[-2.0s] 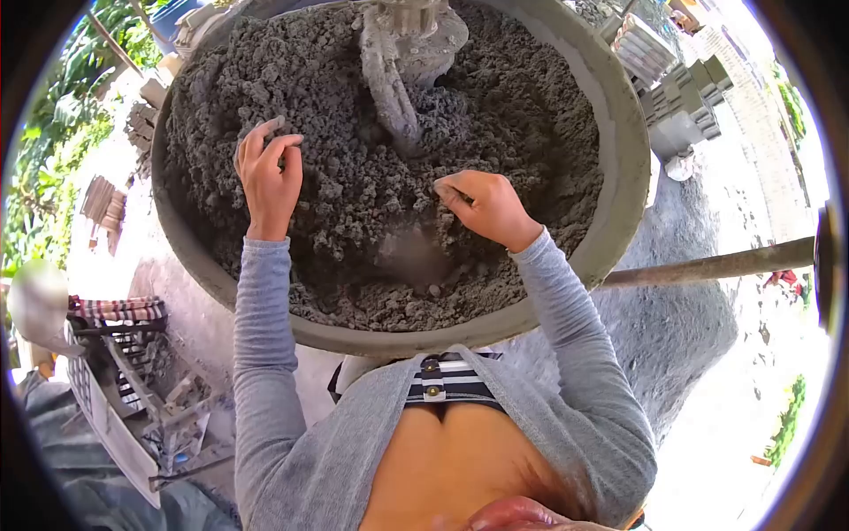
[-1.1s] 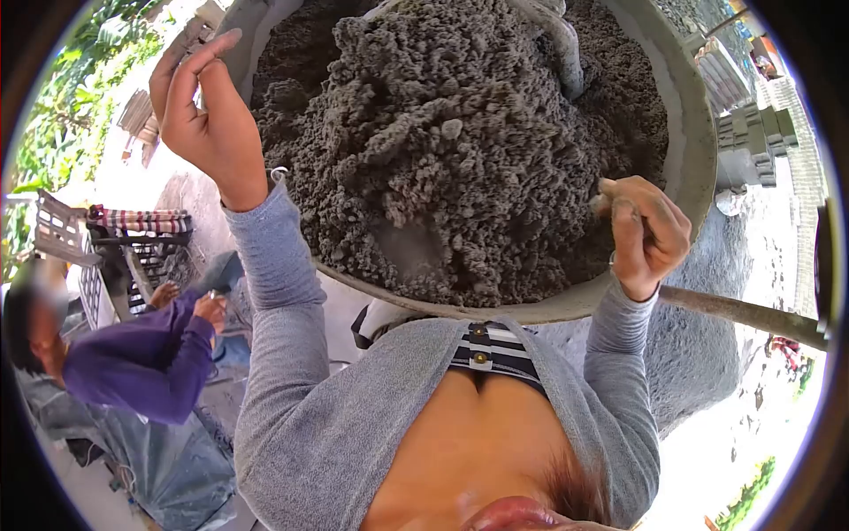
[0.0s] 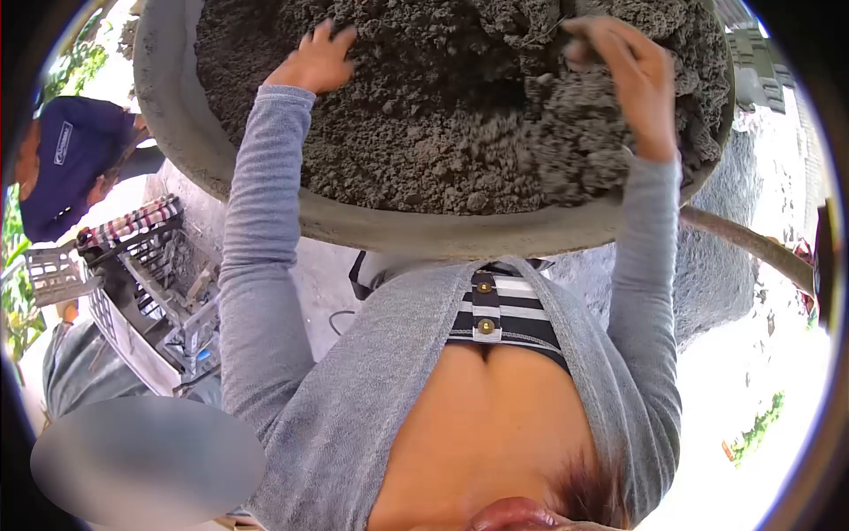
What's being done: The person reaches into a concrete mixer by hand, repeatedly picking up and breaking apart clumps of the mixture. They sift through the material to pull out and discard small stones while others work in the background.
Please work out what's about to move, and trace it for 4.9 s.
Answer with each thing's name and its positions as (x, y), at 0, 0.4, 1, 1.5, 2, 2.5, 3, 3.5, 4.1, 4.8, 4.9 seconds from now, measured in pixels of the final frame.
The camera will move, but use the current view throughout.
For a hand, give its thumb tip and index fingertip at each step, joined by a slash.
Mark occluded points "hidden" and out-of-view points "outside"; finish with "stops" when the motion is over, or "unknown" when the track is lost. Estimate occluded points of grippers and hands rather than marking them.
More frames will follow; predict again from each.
lump of cement-coated stones: (576, 53) (495, 115) hidden hidden hidden (535, 92) (513, 108) (549, 125) (583, 22) (688, 41) (710, 52)
left hand: (346, 49)/(354, 24) (351, 71)/(362, 47) (349, 70)/(352, 57) (359, 81)/(367, 69) (368, 84)/(377, 71) (357, 74)/(360, 65) (329, 53)/(334, 45) (231, 1)/outside unknown
right hand: (601, 28)/(574, 27) (486, 127)/(492, 116) (592, 73)/(605, 44) (549, 92)/(560, 89) (529, 101)/(551, 83) (533, 103)/(552, 86) (528, 127)/(524, 110) (555, 138)/(549, 113) (567, 25)/outside (672, 30)/(701, 25) (694, 34)/(726, 32)

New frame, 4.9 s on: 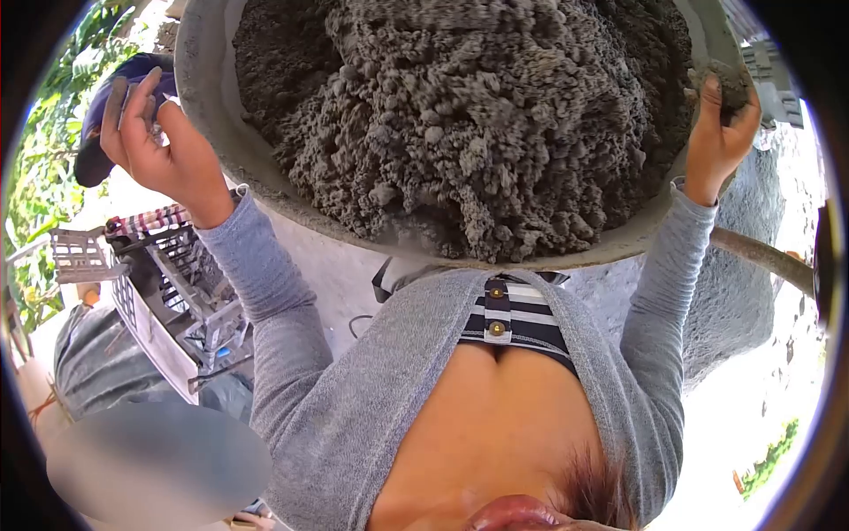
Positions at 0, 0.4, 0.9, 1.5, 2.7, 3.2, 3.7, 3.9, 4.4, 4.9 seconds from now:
lump of cement-coated stones: (722, 90) (631, 20) (628, 100) (577, 143) (585, 137) (587, 135) (588, 133) (588, 131) (585, 128) (570, 95)
left hand: (161, 101)/(157, 69) (550, 33)/(555, 9) (501, 32)/(513, 18) (362, 67)/(361, 58) (316, 58)/(302, 53) (320, 57)/(307, 21) (333, 44)/(325, 2) (333, 42)/(325, 0) (251, 8)/(254, 41) (149, 64)/(145, 38)
right hand: (709, 77)/(735, 71) (614, 16)/outside (623, 91)/(637, 71) (575, 155)/(570, 127) (584, 149)/(581, 123) (585, 148)/(583, 121) (586, 145)/(584, 120) (586, 145)/(584, 120) (583, 142)/(582, 114) (564, 111)/(563, 81)

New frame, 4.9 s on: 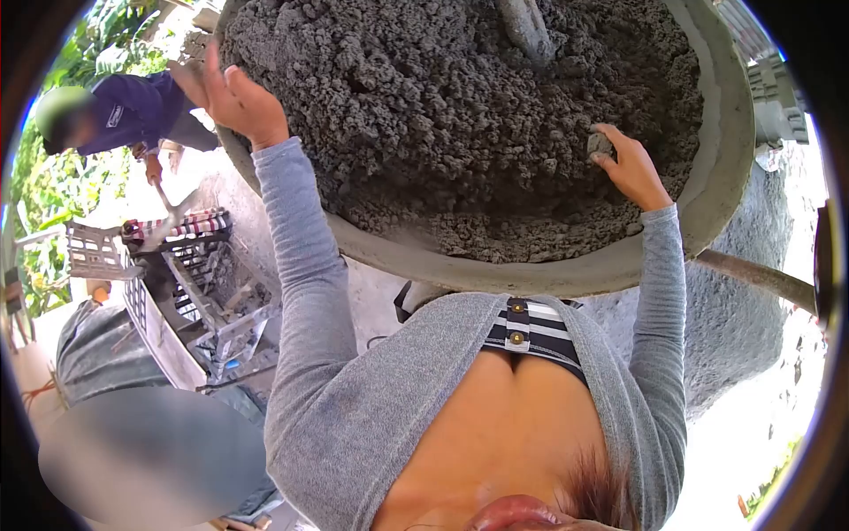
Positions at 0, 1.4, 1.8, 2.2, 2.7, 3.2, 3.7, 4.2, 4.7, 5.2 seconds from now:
lump of cement-coated stones: (601, 145) (689, 165) (597, 96) (563, 164) (572, 174) (570, 177) (571, 178) (588, 151) (586, 136) (606, 101)
left hand: (222, 69)/(218, 41) (260, 76)/(262, 39) (402, 113)/(407, 100) (402, 113)/(409, 102) (411, 120)/(419, 111) (407, 117)/(413, 110) (407, 116)/(411, 111) (431, 111)/(443, 103) (329, 49)/(333, 32) (298, 48)/(300, 29)
right hand: (596, 159)/(596, 131) (678, 168)/(697, 138) (591, 106)/(598, 78) (560, 173)/(558, 151) (569, 184)/(564, 167) (569, 189)/(565, 171) (571, 191)/(567, 171) (586, 161)/(582, 141) (584, 147)/(581, 121) (597, 108)/(606, 76)

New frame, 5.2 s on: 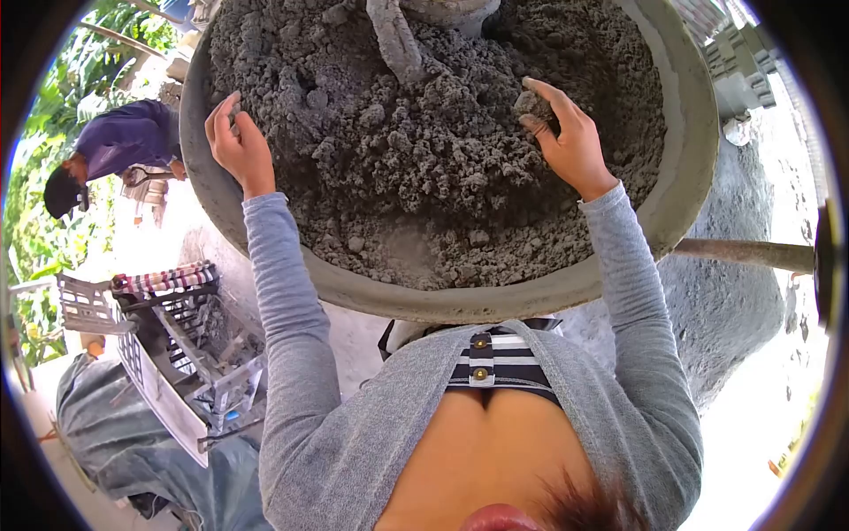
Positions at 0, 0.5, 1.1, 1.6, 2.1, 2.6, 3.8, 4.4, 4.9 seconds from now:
lump of cement-coated stones: (533, 108) (524, 84) (456, 102) (567, 111) (564, 187) (531, 170) (635, 93) (640, 94) (634, 90)
left hand: (236, 112)/(236, 93) (190, 127)/(199, 106) (140, 153)/(151, 129) (140, 165)/(154, 143) (254, 165)/(265, 160) (359, 146)/(365, 151) (383, 185)/(391, 177) stops
right hand: (526, 117)/(529, 82) (511, 91)/(527, 53) (441, 120)/(450, 73) (572, 142)/(563, 62) (587, 195)/(562, 145) (531, 179)/(523, 162) (637, 81)/(648, 68) (653, 83)/(648, 81) (647, 83)/(635, 78)

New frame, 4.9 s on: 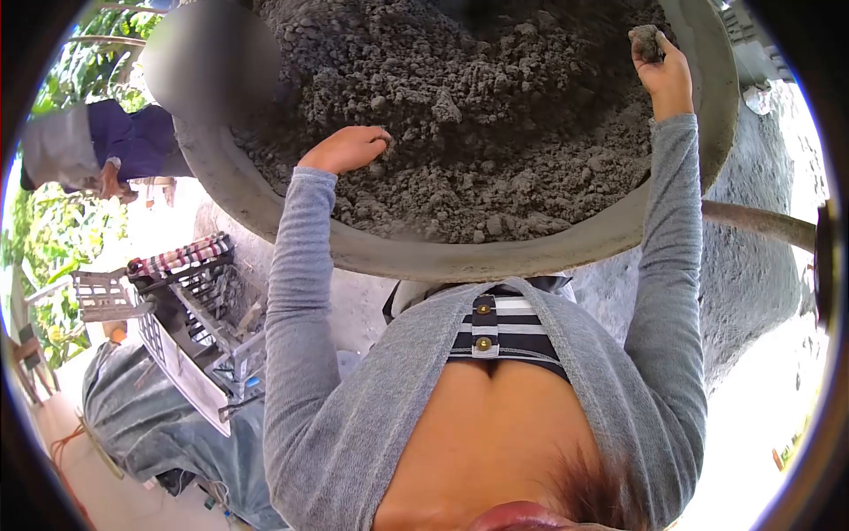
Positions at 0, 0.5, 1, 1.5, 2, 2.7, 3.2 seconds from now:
lump of cement-coated stones: (646, 42) (643, 42) (635, 37) (603, 36) (610, 23) (508, 78) (604, 157)
small gray stones: (385, 143) (381, 127) (366, 89) hidden hidden (333, 152) (370, 156)
left hand: (379, 143)/(386, 139) (372, 136)/(377, 131) (367, 107)/(373, 98) (474, 116)/(459, 89) (559, 73)/(511, 66) (316, 148)/(331, 162) (375, 175)/(378, 180)
right hand: (659, 36)/(647, 30) (653, 31)/(638, 26) (647, 25)/(632, 20) (616, 20)/(604, 18) (626, 10)/outside (512, 88)/(477, 21) (583, 175)/(589, 125)

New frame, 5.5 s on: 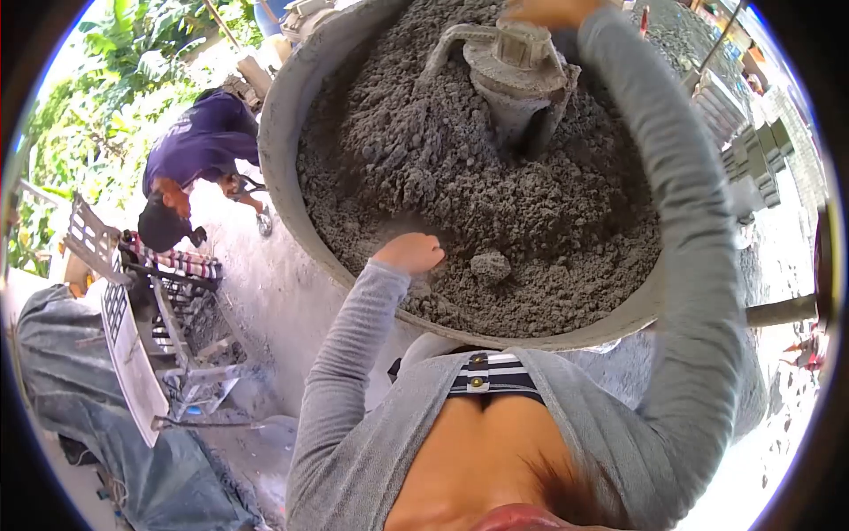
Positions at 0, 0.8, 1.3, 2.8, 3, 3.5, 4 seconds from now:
small gray stones: hidden (437, 199) (421, 184) (352, 184) (358, 182) (366, 176) (373, 176)
round concrete clump: (491, 267) (491, 267) (485, 276) (675, 215) (670, 243) hidden hidden

